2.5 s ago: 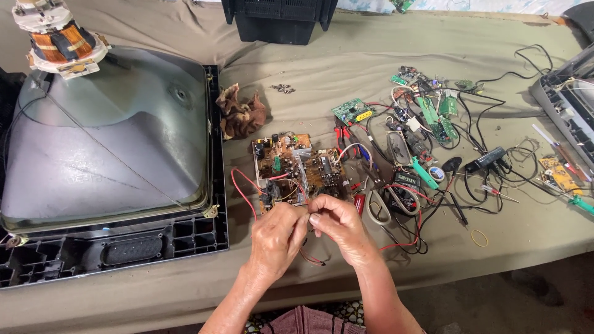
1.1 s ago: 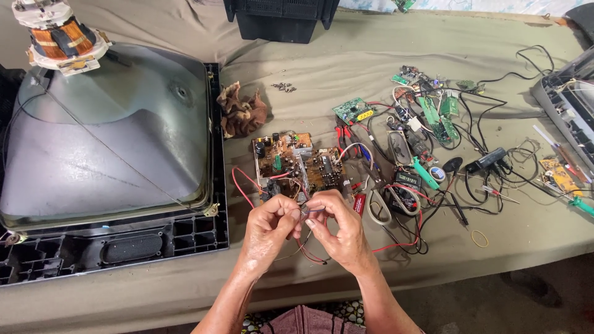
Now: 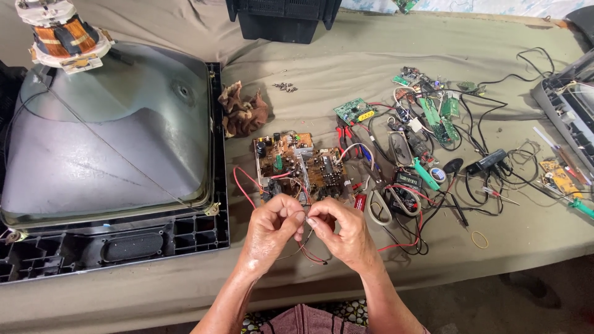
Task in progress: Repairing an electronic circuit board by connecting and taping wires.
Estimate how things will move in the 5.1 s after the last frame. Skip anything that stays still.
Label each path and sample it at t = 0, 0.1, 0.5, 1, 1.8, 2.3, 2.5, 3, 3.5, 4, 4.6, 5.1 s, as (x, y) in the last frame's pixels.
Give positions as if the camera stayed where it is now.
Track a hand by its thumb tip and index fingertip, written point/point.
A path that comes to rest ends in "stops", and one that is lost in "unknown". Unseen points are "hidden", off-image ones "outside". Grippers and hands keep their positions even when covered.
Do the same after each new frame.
left hand: (304, 213)/(301, 219) (302, 212)/(297, 218) (297, 213)/(302, 215) (301, 217)/(300, 219) (301, 224)/(298, 202) (298, 221)/(299, 197) (297, 222)/(298, 198) (299, 223)/(296, 199) (292, 222)/(300, 205) (290, 220)/(298, 203) (298, 219)/(300, 219) (304, 214)/(303, 212)
right hand: (310, 218)/(310, 217) (308, 218)/(309, 219) (313, 216)/(310, 214) (313, 215)/(309, 202) (311, 220)/(306, 215) (314, 219)/(308, 215) (310, 219)/(308, 214) (314, 211)/(313, 210) (316, 210)/(312, 212) (310, 211)/(310, 207) (311, 211)/(310, 209) (315, 202)/(311, 205)

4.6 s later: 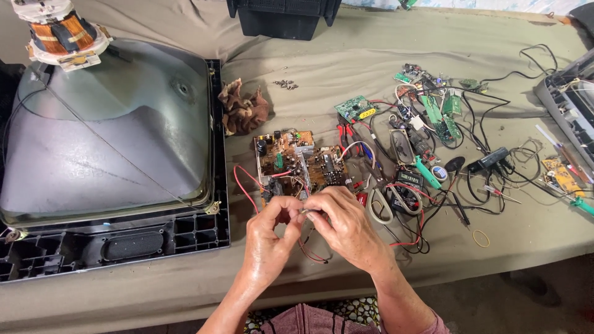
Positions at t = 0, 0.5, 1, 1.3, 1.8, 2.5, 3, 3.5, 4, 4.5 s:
roll of black electrical tape: (439, 173) (439, 173) (439, 173) (439, 173) (439, 173) (439, 173) (439, 173) (494, 138) outside (433, 114)
thin blue and yellow spliced wires: (304, 211) (306, 210) (310, 207) (310, 206) (310, 208) (280, 220) (289, 210) (299, 200) (309, 188) (308, 194)
left hand: (297, 218)/(299, 219) (304, 214)/(303, 212) (305, 207)/(303, 210) (302, 207)/(304, 208) (307, 215)/(303, 212) (278, 229)/(281, 230) unknown
right hand: (311, 210)/(310, 209) (315, 202)/(311, 205) (316, 199)/(313, 203) (317, 200)/(311, 203) (318, 199)/(315, 202) (388, 196)/(383, 195) (446, 184)/(442, 178) (449, 175)/(444, 170) (464, 140)/(444, 123) (387, 181)/(377, 155)

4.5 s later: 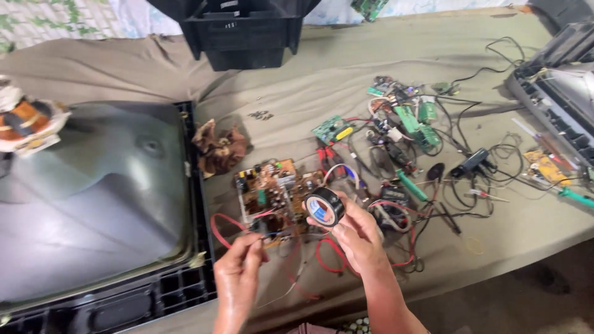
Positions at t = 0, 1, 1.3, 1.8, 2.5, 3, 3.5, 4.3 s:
roll of black electrical tape: (324, 207) (248, 246) (234, 256) (226, 265) (241, 259) (232, 266) (236, 266) (237, 256)
thin blue and yellow spliced wires: (265, 238) (259, 240) (249, 240) hidden hidden (250, 247) (250, 245) (250, 242)
left hand: (258, 246)/(264, 245) (259, 245)/(257, 235) (248, 242)/(251, 241) (250, 243)/(250, 245) (251, 248)/(254, 248) (248, 254)/(247, 247) (251, 245)/(250, 249) (240, 244)/(243, 239)
right hand: (336, 226)/(327, 197) (278, 259)/(281, 244) (272, 264)/(274, 250) (273, 263)/(271, 251) (276, 265)/(275, 252) (274, 264)/(273, 247) (274, 262)/(272, 249) (279, 255)/(277, 238)

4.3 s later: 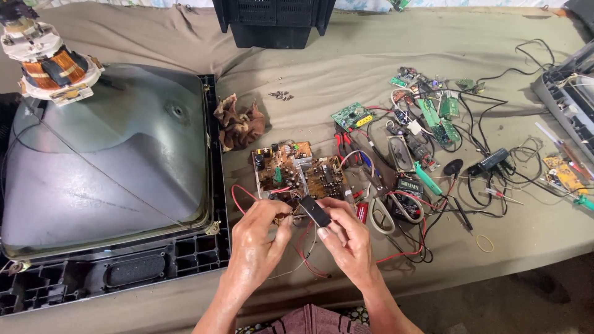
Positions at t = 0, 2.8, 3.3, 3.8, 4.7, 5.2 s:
roll of black electrical tape: (315, 212) (261, 222) (263, 221) (275, 216) (279, 231) (276, 232)
thin blue and yellow spliced wires: (295, 215) (250, 236) (250, 235) (260, 230) hidden hidden
left hand: (286, 216)/(288, 212) (262, 234)/(259, 240) (262, 234)/(259, 237) (273, 229)/(272, 229) (284, 240)/(278, 241) (281, 237)/(277, 240)

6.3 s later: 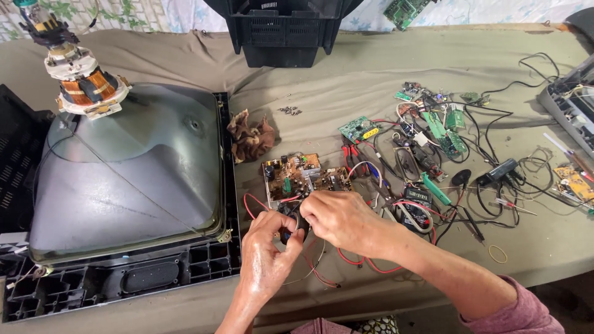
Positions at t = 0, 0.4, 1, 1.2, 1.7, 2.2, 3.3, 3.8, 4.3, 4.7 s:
roll of black electrical tape: (295, 225) (295, 226) (303, 236) (304, 235) (306, 230) (305, 221) (331, 215) (310, 220) (309, 244) (301, 237)
thin blue and yellow spliced wires: hidden hidden hidden hidden (287, 237) (302, 230) (297, 231) (309, 230) (309, 228) (301, 229)
left hand: (297, 233)/(292, 237) (296, 233)/(292, 236) (293, 250)/(291, 250) (294, 250)/(294, 250) (276, 237)/(283, 234) (293, 234)/(281, 209) (288, 235)/(293, 241) (302, 233)/(305, 233) (302, 231)/(301, 232) (297, 234)/(297, 230)
right hand: (311, 215)/(313, 218) (308, 216)/(311, 218) (318, 224)/(318, 227) (317, 224)/(319, 226) (322, 216)/(323, 216) (314, 222)/(316, 221) (341, 209)/(342, 213) (314, 211)/(316, 214) (307, 219)/(310, 222) (307, 217)/(308, 221)

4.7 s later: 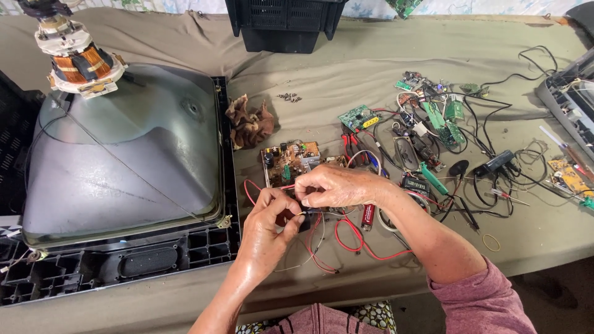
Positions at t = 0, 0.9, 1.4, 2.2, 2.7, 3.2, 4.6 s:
roll of black electrical tape: (303, 222) (302, 229) (300, 236) (299, 228) (300, 231) (297, 231) (291, 230)
thin blue and yellow spliced wires: (303, 213) (301, 221) (301, 232) (307, 225) (300, 220) (296, 219) (287, 218)
left hand: (299, 218)/(299, 214) (298, 225)/(292, 229) (295, 238)/(293, 241) (291, 234)/(306, 226) (292, 235)/(293, 218) (294, 228)/(294, 217) (281, 222)/(284, 228)
right hand: (310, 202)/(310, 205) (308, 199)/(307, 203) (306, 208)/(306, 211) (310, 216)/(312, 219) (307, 217)/(307, 219) (301, 217)/(305, 219) (409, 220)/(405, 218)

